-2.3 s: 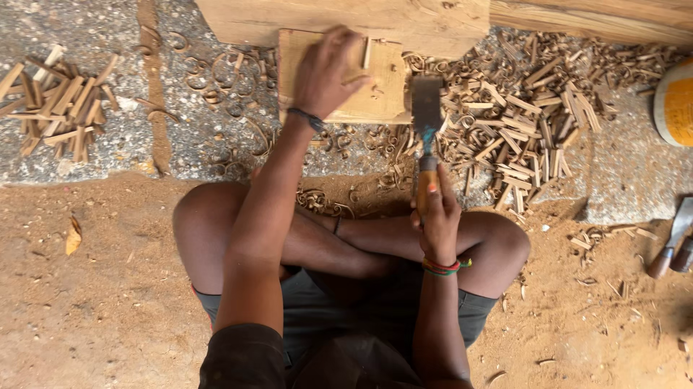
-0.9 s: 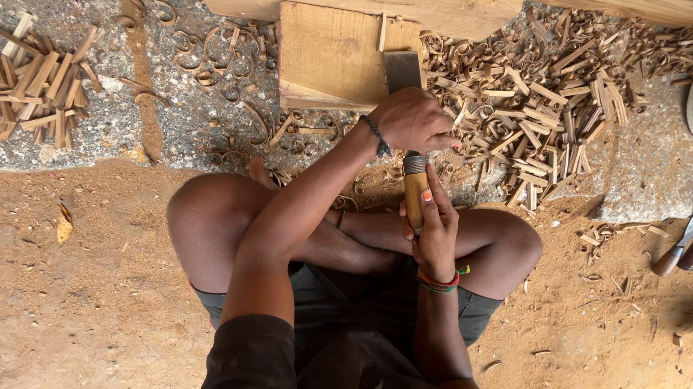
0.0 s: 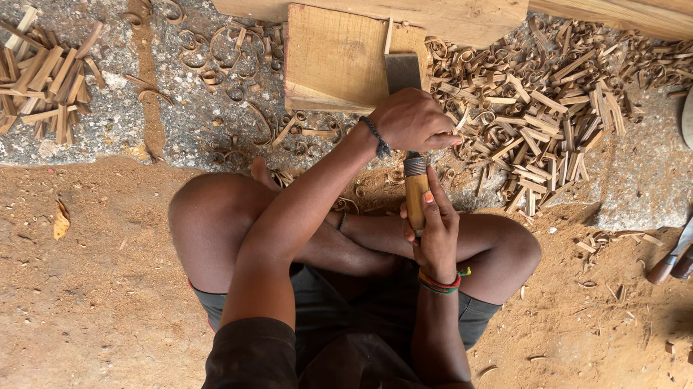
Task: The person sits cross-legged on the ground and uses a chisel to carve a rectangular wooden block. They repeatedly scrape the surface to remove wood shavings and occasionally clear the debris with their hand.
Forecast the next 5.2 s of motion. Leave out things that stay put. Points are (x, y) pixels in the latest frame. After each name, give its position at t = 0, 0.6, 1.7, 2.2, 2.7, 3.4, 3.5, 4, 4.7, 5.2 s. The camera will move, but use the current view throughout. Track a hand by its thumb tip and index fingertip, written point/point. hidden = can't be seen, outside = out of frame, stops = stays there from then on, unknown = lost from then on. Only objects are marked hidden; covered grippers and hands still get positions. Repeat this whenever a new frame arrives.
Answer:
wide chisel with wooden handle: (413, 147) (414, 147) (406, 142) (399, 137) (400, 136) (406, 176) (406, 175) (409, 178) stops
left hand: (457, 141)/(430, 139) (459, 144)/(427, 139) (451, 134)/(417, 131) (444, 131)/(409, 127) (446, 131)/(422, 124) (457, 163)/(440, 158) (452, 162)/(429, 156) (379, 70)/(375, 46) (385, 58)/(375, 40) (386, 60)/(375, 45)
right hand: (430, 191)/(428, 168) (430, 194)/(428, 169) (423, 189)/(421, 163) (418, 181)/(414, 157) (412, 179)/(411, 151) (421, 225)/(421, 195) (420, 223)/(421, 196) (422, 222)/(413, 202) (412, 226)/(426, 195) (420, 231)/(427, 200)

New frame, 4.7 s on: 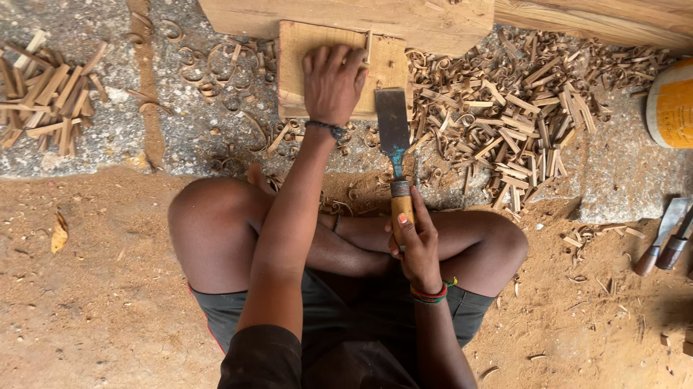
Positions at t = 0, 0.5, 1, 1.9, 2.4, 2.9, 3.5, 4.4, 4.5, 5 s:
wide chisel with wooden handle: (397, 170) (400, 172) (394, 152) (380, 140) (378, 138) (388, 127) (467, 170) (400, 170) (394, 168) (363, 146)
thin pale wooden peg: (368, 48) (370, 48) (372, 40) (372, 40) (372, 40) (372, 42) (373, 43) (104, 30) (53, 58) hidden
left hand: (368, 69)/(358, 53) (369, 69)/(358, 57) (435, 130)/(432, 114) (421, 117)/(401, 117) (424, 114)/(405, 114) (422, 106)/(410, 98) (377, 61)/(355, 44) (103, 51)/(96, 47) (54, 73)/(47, 73) (100, 159)/(70, 120)
right hand: (402, 214)/(414, 187) (410, 217)/(415, 190) (403, 195)/(406, 168) (384, 183)/(388, 159) (377, 180)/(385, 154) (402, 166)/(399, 141) (461, 214)/(470, 187) (398, 213)/(413, 186) (391, 210)/(406, 183) (362, 191)/(381, 161)

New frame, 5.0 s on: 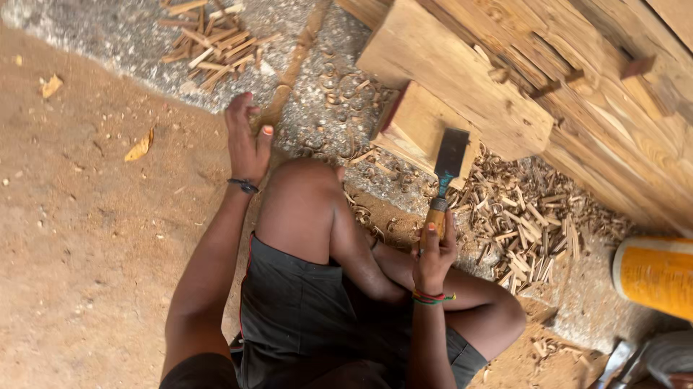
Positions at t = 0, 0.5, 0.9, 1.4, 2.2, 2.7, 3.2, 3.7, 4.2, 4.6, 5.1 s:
wide chisel with wooden handle: (442, 191) (420, 217) (412, 209) (413, 200) (418, 201) (446, 208) (454, 210) (454, 204) (461, 209) (464, 215) (456, 211)
small brown wooden peg: hidden hidden hidden (550, 260) (573, 249) (469, 145) (455, 130) (463, 130) (464, 132) (469, 131) (478, 129)
left hand: (264, 123)/(247, 90) (410, 194)/(403, 172) (524, 238)/(526, 233) (524, 258)/(524, 240) (537, 249)/(528, 242) (450, 152)/(436, 151) (445, 137)/(426, 138) (442, 149)/(441, 122) (445, 151)/(446, 124) (476, 164)/(484, 121) (486, 229)/(460, 215)
right hand: (432, 225)/(448, 208) (411, 252)/(413, 240) (401, 252)/(405, 244) (397, 250)/(398, 243) (407, 245)/(407, 240) (440, 240)/(437, 232) (462, 246)/(454, 238) (453, 240)/(444, 236) (458, 246)/(464, 231) (465, 249)/(468, 234) (469, 246)/(465, 233)

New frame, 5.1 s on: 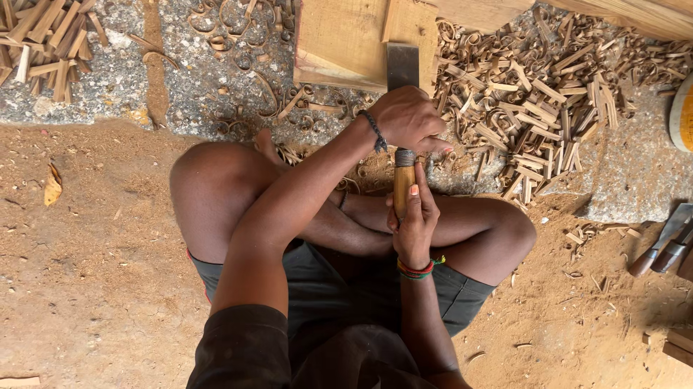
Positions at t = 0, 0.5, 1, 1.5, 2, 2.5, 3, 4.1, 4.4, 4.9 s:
wide chisel with wooden handle: (404, 136) (403, 138) (402, 137) (394, 129) (393, 126) (398, 107) (399, 114) (408, 136) (404, 128) (401, 116)
left hand: (448, 149)/(414, 136) (447, 147)/(417, 137) (444, 140)/(416, 133) (445, 134)/(408, 121) (444, 132)/(411, 123) (447, 130)/(414, 118) (452, 116)/(432, 100) (459, 124)/(426, 126) (458, 117)/(440, 113) (454, 103)/(424, 103)
right hand: (416, 186)/(418, 163) (415, 188)/(415, 165) (414, 186)/(416, 162) (398, 178)/(404, 155) (396, 174)/(402, 149) (397, 161)/(401, 134) (407, 159)/(410, 133) (423, 186)/(422, 161) (417, 179)/(416, 155) (408, 165)/(411, 138)

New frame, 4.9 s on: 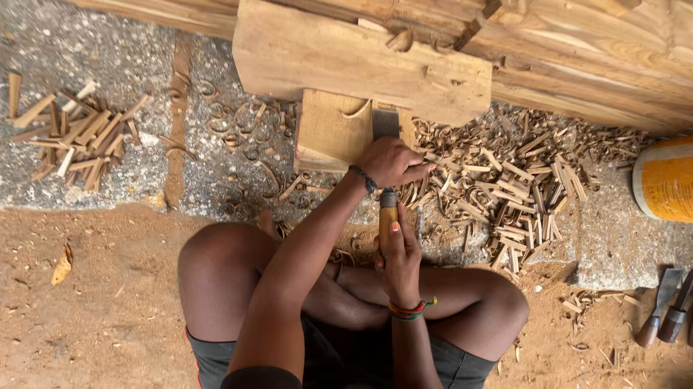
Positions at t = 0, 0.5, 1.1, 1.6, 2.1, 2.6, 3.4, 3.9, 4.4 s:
wide chisel with wooden handle: (388, 184) (389, 180) (420, 210) (429, 220) (422, 223) (409, 223) (389, 218) (383, 211) (389, 190)
small brown wooden peg: (375, 105) (375, 105) (375, 105) (369, 115) stops
left hand: (431, 171)/(407, 173) (434, 165)/(408, 169) (341, 111)/(342, 102) (369, 152)/(366, 121) (371, 140)/(359, 124) (417, 175)/(411, 131) (430, 206)/(403, 205) (423, 200)/(400, 198) (432, 181)/(408, 175)
right hand: (397, 223)/(398, 202) (395, 217)/(401, 195) (425, 252)/(428, 228) (427, 265)/(438, 240) (422, 265)/(429, 243) (414, 266)/(418, 242) (405, 261)/(401, 240) (392, 252)/(390, 230) (393, 229)/(394, 210)

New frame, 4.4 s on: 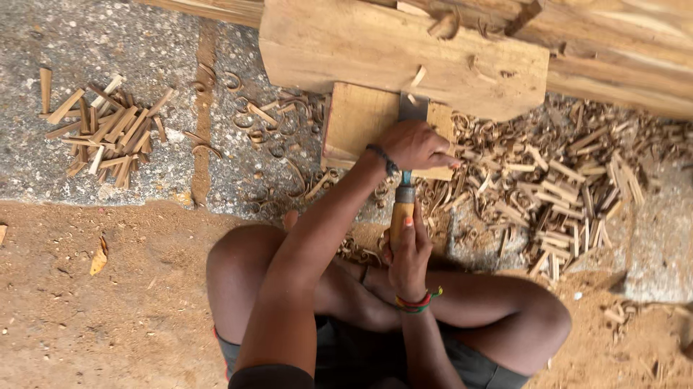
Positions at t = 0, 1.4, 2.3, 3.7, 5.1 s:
wide chisel with wooden handle: (407, 175) (413, 204) (412, 202) (403, 175) (431, 208)
left hand: (453, 166)/(427, 158) (460, 201)/(433, 197) (455, 189)/(427, 190) (445, 165)/(419, 166) (386, 124)/(383, 102)
right hand: (411, 218)/(412, 196) (428, 251)/(427, 226) (427, 248)/(426, 224) (409, 220)/(410, 197) (410, 253)/(435, 221)

